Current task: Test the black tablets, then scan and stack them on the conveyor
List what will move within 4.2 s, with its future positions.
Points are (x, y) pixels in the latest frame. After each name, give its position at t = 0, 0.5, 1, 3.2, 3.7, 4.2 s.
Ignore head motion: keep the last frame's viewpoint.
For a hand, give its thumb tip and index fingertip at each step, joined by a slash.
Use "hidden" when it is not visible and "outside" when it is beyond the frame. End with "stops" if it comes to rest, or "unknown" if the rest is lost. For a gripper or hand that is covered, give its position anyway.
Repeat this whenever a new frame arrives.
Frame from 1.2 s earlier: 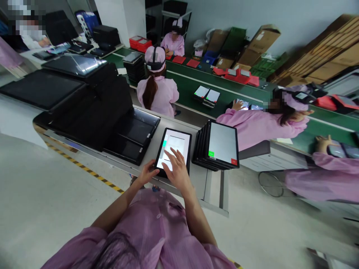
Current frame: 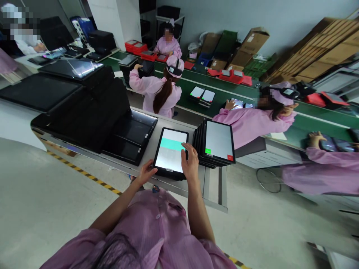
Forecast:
left hand: (157, 168)/(157, 163) (155, 166)/(157, 163) (162, 145)/(161, 143) (154, 165)/(155, 169) stops
right hand: (183, 150)/(181, 144) (180, 150)/(178, 146) (172, 155)/(169, 149) (184, 143)/(184, 136) (188, 144)/(191, 138) (181, 145)/(190, 136)

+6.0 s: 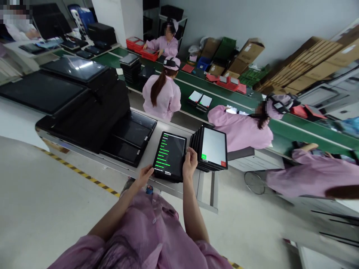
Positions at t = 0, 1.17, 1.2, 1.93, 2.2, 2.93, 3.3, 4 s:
black tablet: (171, 155) (215, 141) (218, 141) stops
black tablet: hidden (173, 158) (173, 158) (173, 158) (171, 157) (170, 158) (170, 157) (166, 156)
right hand: (189, 152)/(188, 148) (207, 179)/(199, 176) (207, 180)/(199, 177) (192, 171)/(186, 170) (180, 159)/(184, 150) (179, 151)/(184, 143) (186, 161)/(182, 154) (178, 163)/(179, 155)

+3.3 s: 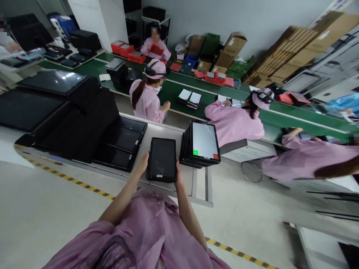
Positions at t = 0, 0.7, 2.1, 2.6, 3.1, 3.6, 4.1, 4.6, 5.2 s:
right hand: (178, 160)/(175, 154) (170, 163)/(172, 155) (160, 173)/(172, 160) (163, 169)/(175, 160) (154, 165)/(154, 157) (155, 165)/(154, 156) (164, 166)/(163, 159) (163, 165)/(164, 157) (168, 159)/(167, 154)

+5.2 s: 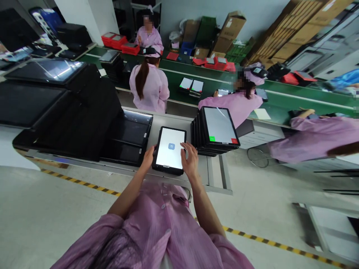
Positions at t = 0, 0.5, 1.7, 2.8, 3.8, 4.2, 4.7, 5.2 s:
left hand: (154, 146)/(157, 146) (157, 143)/(160, 145) (160, 142)/(161, 142) (154, 159)/(157, 153) stops
right hand: (182, 149)/(180, 144) (179, 149)/(177, 143) (181, 149)/(179, 143) (176, 145)/(173, 140) (185, 143)/(189, 136) (186, 144)/(188, 136) (187, 142)/(188, 135) (184, 142)/(181, 138)

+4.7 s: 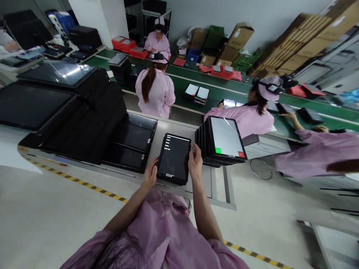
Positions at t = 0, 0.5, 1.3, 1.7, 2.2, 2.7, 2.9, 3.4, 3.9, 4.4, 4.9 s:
left hand: (155, 166)/(160, 160) (155, 166)/(160, 160) (155, 166)/(160, 160) (155, 166)/(160, 160) (155, 166)/(160, 160) (155, 166)/(160, 160) (155, 166)/(160, 160) (155, 165)/(159, 160) (155, 160)/(158, 157) (155, 160)/(159, 159) (156, 157)/(159, 158)
right hand: (191, 151)/(192, 144) (188, 151)/(186, 146) (191, 151)/(192, 146) (190, 153)/(192, 146) (186, 152)/(194, 144) (183, 148)/(182, 143) (185, 150)/(185, 143) (182, 154)/(179, 151) (190, 160)/(188, 154) (186, 161)/(190, 152) (190, 161)/(189, 156)

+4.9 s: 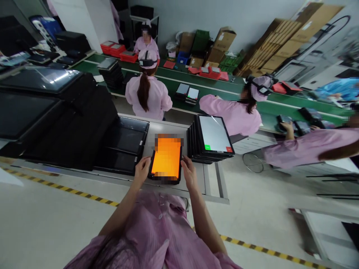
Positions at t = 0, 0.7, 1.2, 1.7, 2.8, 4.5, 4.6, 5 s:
black tablet: (167, 158) (191, 144) (223, 130) (220, 132) stops
black tablet: hidden (174, 162) (174, 162) (174, 162) (170, 159) (170, 155) (169, 155) (166, 159)
left hand: (149, 158)/(152, 160) (164, 148)/(164, 147) (179, 142)/(176, 142) (180, 144)/(176, 142) (149, 155)/(154, 155) (154, 143)/(157, 145) (150, 142)/(156, 145) (147, 152)/(154, 152)
right hand: (182, 159)/(182, 155) (202, 140)/(199, 136) (235, 123)/(229, 129) unknown

